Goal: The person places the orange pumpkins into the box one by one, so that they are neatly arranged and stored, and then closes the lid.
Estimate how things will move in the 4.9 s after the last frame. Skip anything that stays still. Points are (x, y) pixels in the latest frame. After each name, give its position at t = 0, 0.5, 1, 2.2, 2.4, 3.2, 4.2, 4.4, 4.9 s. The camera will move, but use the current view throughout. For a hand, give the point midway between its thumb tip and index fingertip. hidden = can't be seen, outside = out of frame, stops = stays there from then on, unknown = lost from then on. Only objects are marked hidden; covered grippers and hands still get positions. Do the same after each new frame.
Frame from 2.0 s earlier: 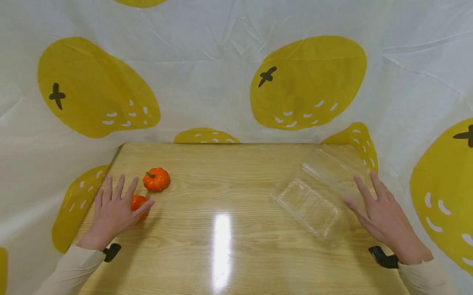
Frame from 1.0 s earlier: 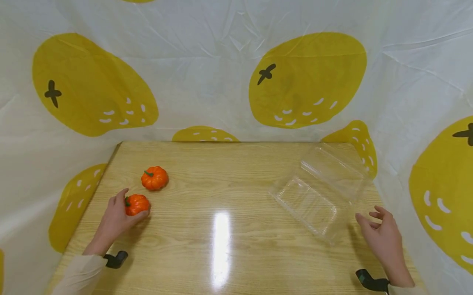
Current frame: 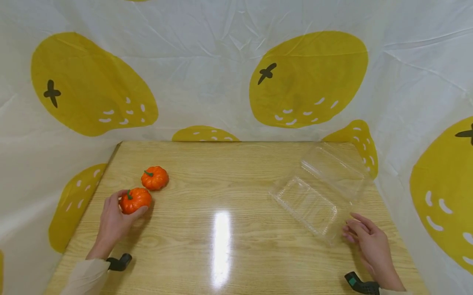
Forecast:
small orange pumpkin: (136, 201) (137, 193) (145, 187) (173, 181) (180, 181) (199, 186) (224, 199) (229, 202) (235, 205)
clear plastic clamshell box: (318, 196) (317, 196) (310, 197) (288, 201) (283, 202) (267, 200) (248, 200) (246, 200) (241, 200)
left hand: (139, 201) (140, 192) (148, 186) (178, 181) (184, 181) (205, 187) (232, 202) (236, 205) (243, 207)
right hand: (355, 218) (354, 218) (352, 219) (330, 211) (324, 210) (307, 204) (288, 201) (285, 201) (280, 201)

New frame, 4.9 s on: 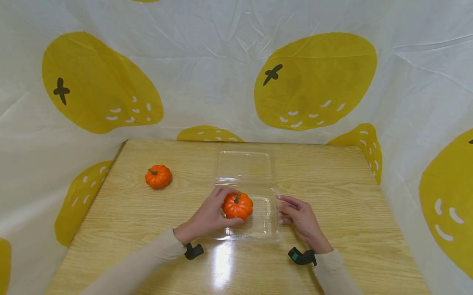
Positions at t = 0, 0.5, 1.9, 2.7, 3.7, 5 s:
small orange pumpkin: (237, 206) (242, 211) (250, 212) stops
left hand: (245, 209) (251, 213) (259, 214) (248, 203) (210, 176) (153, 162)

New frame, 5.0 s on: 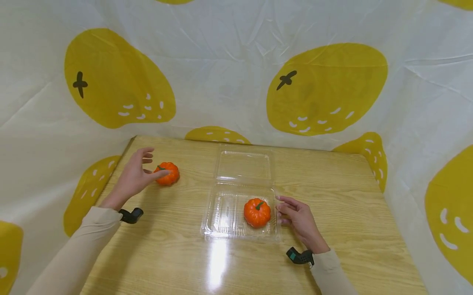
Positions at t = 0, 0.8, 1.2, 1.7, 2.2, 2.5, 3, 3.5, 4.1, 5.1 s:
small orange pumpkin: (167, 174) (167, 174) (167, 174) (167, 174) (167, 173) (167, 173) (166, 173) (170, 170) (180, 169) (199, 174)
left hand: (164, 160) (161, 169) (164, 172) (166, 173) (167, 173) (167, 172) (166, 172) (170, 169) (180, 169) (200, 174)

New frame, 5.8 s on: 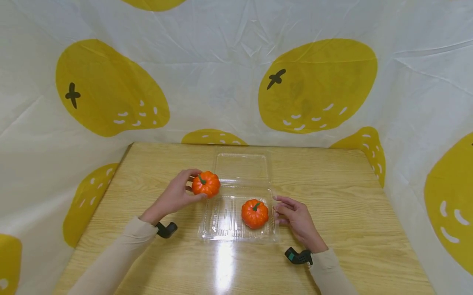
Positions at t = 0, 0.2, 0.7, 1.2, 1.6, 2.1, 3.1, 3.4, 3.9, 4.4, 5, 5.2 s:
small orange pumpkin: (206, 184) (210, 187) (217, 195) (222, 199) (225, 203) (228, 207) (229, 211) stops
left hand: (208, 185) (212, 188) (220, 195) (225, 200) (229, 203) (232, 207) (233, 209) (231, 206) (227, 200) (224, 187) (212, 172) (208, 170)

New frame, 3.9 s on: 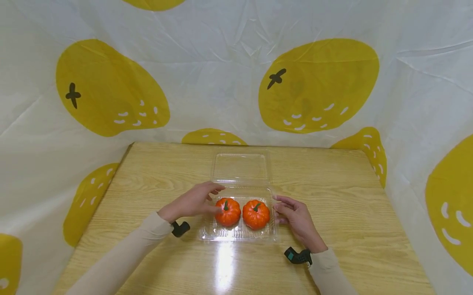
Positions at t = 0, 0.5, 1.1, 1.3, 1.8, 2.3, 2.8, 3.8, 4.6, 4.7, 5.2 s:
left hand: (227, 200) (223, 187) (212, 172) (208, 170) (209, 171) (212, 170) (214, 171) (214, 166) (214, 158) (213, 156) (213, 151)

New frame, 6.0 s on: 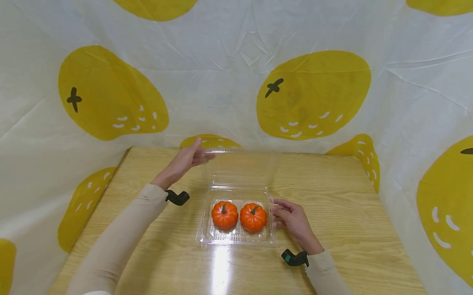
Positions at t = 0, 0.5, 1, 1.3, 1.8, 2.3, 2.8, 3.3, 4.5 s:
clear plastic clamshell box: (239, 202) (238, 205) (238, 208) (238, 210) stops
left hand: (211, 146) (218, 159) (221, 171) (221, 177) (221, 188) (220, 196) (220, 207) (221, 215) (217, 212)
right hand: (277, 206) (277, 206) (277, 206) (277, 207) (276, 207) (278, 205) (280, 206) (282, 222) (273, 244)

